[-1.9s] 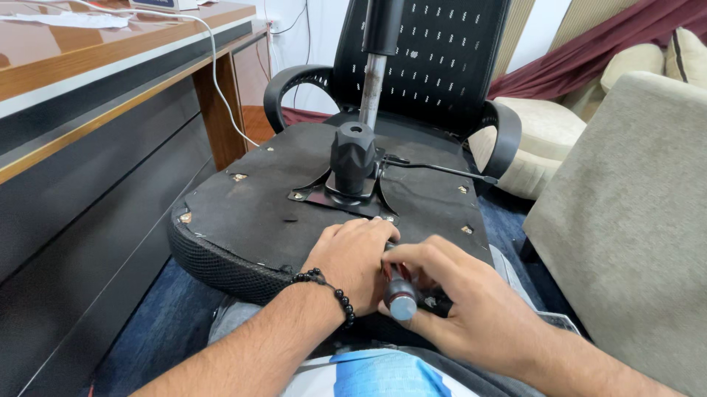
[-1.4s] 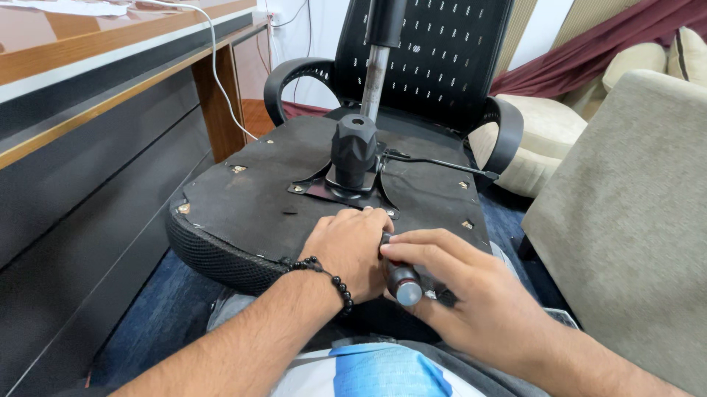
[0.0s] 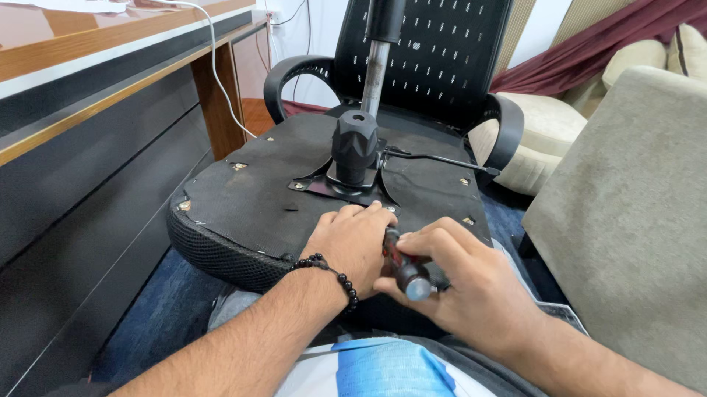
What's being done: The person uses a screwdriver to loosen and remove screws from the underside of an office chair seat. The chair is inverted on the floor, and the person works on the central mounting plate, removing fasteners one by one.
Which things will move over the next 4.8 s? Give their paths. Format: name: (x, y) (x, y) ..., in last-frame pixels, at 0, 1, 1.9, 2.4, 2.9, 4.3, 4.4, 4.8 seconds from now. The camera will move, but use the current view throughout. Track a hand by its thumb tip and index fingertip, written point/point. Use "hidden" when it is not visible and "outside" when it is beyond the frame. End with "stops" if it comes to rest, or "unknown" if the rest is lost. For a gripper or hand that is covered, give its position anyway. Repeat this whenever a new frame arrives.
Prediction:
right hand: (388, 290)/(400, 240) (394, 295)/(394, 252) (384, 277)/(414, 241) (405, 293)/(387, 247) (385, 284)/(413, 244) (405, 293)/(381, 243) (405, 295)/(381, 246) (403, 299)/(378, 264)

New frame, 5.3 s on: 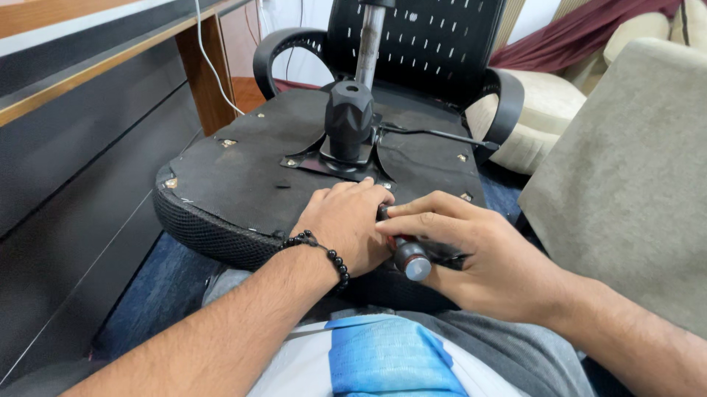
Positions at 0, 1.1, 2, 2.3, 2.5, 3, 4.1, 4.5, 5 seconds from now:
red and black screwdriver: (403, 247) (399, 234) (400, 234) (401, 236) (422, 218) (412, 220) (396, 228) stops
left hand: (396, 239)/(385, 204) (389, 227)/(367, 172) (392, 223)/(370, 210) (403, 227)/(377, 191) (413, 220)/(385, 198) (406, 219)/(377, 198) (397, 221)/(364, 195) (394, 229)/(367, 193) (392, 238)/(367, 197)
right hand: (409, 273)/(377, 229) (391, 262)/(399, 218) (399, 264)/(397, 221) (401, 267)/(397, 222) (428, 243)/(428, 211) (407, 243)/(423, 215) (403, 217)/(392, 265) (404, 246)/(396, 210) (395, 258)/(374, 243)

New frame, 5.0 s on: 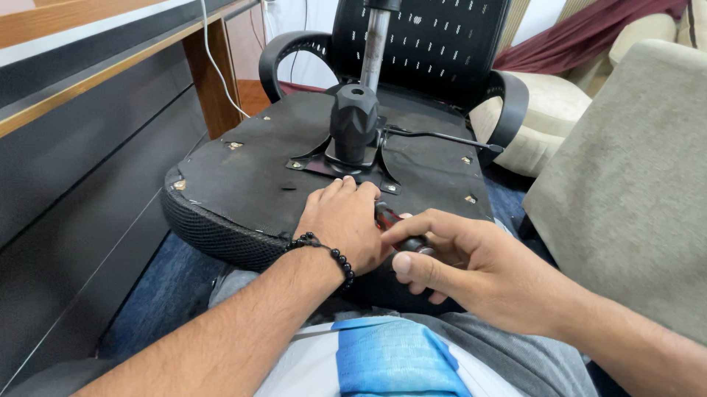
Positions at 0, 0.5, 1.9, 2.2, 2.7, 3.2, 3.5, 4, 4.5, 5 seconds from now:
red and black screwdriver: (397, 227) (396, 227) (396, 236) (397, 236) (412, 221) (407, 232) (404, 242) (391, 239) (405, 227) (397, 241)
left hand: (395, 241)/(369, 199) (390, 226)/(371, 200) (393, 232)/(376, 200) (391, 236)/(375, 198) (399, 222)/(380, 192) (402, 235)/(389, 197) (393, 241)/(381, 193) (401, 219)/(378, 206) (392, 236)/(383, 212) (389, 241)/(380, 202)
right hand: (398, 259)/(377, 245) (395, 250)/(393, 243) (392, 282)/(386, 220) (403, 262)/(392, 211) (402, 244)/(426, 211) (399, 268)/(401, 214) (411, 285)/(380, 219) (380, 279)/(382, 214) (386, 262)/(416, 221) (397, 268)/(383, 216)

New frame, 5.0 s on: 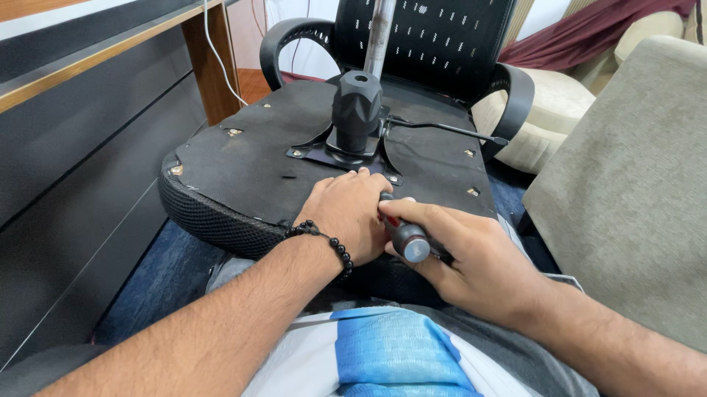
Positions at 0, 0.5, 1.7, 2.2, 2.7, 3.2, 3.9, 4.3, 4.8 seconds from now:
left hand: (393, 231)/(385, 191) (404, 209)/(384, 193) (397, 229)/(389, 195) (395, 219)/(379, 195) (387, 232)/(379, 186) (394, 225)/(366, 161) (390, 236)/(380, 202) (391, 227)/(381, 195) (392, 237)/(390, 195)
right hand: (401, 257)/(388, 203) (393, 263)/(380, 211) (398, 264)/(404, 208) (390, 253)/(390, 206) (397, 246)/(412, 196) (392, 268)/(385, 205) (386, 264)/(396, 212) (404, 258)/(390, 206) (403, 273)/(384, 227)

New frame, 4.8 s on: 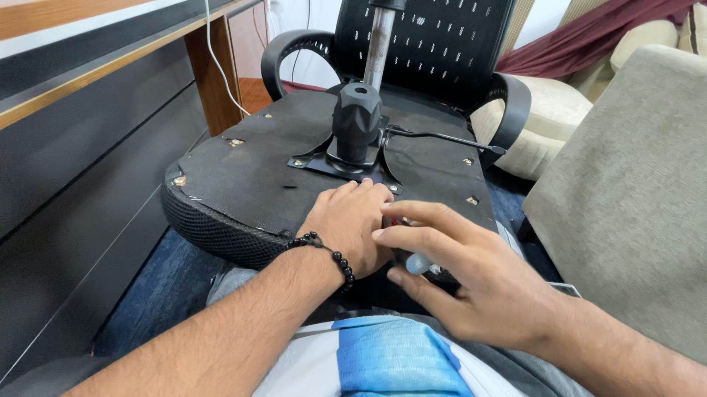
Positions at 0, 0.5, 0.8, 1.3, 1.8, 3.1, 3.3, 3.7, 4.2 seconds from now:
red and black screwdriver: (404, 248) (401, 242) (400, 248) (395, 243) (398, 233) (395, 243) (394, 239) (396, 247) (402, 246)
left hand: (388, 247)/(386, 205) (393, 238)/(379, 205) (389, 237)/(382, 202) (398, 234)/(384, 203) (396, 232)/(390, 205) (384, 235)/(389, 211) (386, 236)/(390, 210) (385, 236)/(387, 211) (393, 237)/(394, 213)
right hand: (400, 284)/(381, 239) (392, 279)/(398, 227) (401, 289)/(378, 223) (388, 283)/(388, 221) (390, 276)/(394, 215) (409, 272)/(391, 230) (404, 271)/(396, 223) (397, 272)/(387, 228) (399, 274)/(403, 229)

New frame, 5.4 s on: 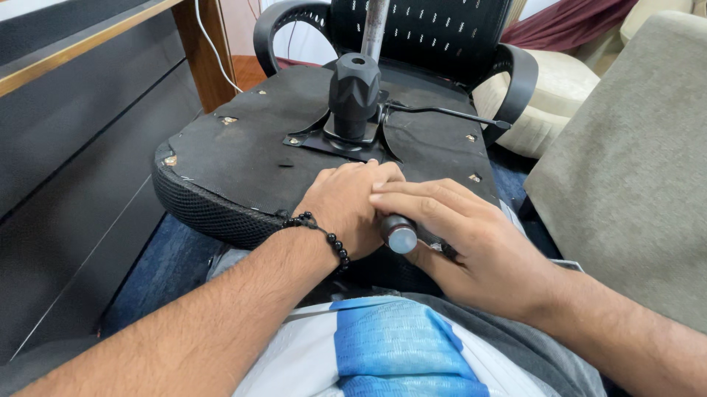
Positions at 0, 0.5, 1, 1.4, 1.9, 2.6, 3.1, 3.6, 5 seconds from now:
red and black screwdriver: (394, 225) (393, 228) (397, 219) (392, 227) (418, 189) (435, 178) (427, 189) (430, 202) (428, 198)
left hand: (395, 223)/(395, 193) (396, 228)/(375, 200) (388, 221)/(385, 190) (384, 221)/(379, 197) (411, 209)/(388, 177) (408, 190)/(368, 162) (418, 203)/(379, 189) (412, 209)/(378, 180) (411, 206)/(386, 196)
right hand: (403, 254)/(382, 203) (403, 254)/(375, 204) (390, 243)/(389, 199) (396, 259)/(379, 201) (413, 223)/(424, 172) (444, 195)/(461, 169) (435, 191)/(451, 202) (433, 192)/(448, 236) (418, 220)/(442, 194)

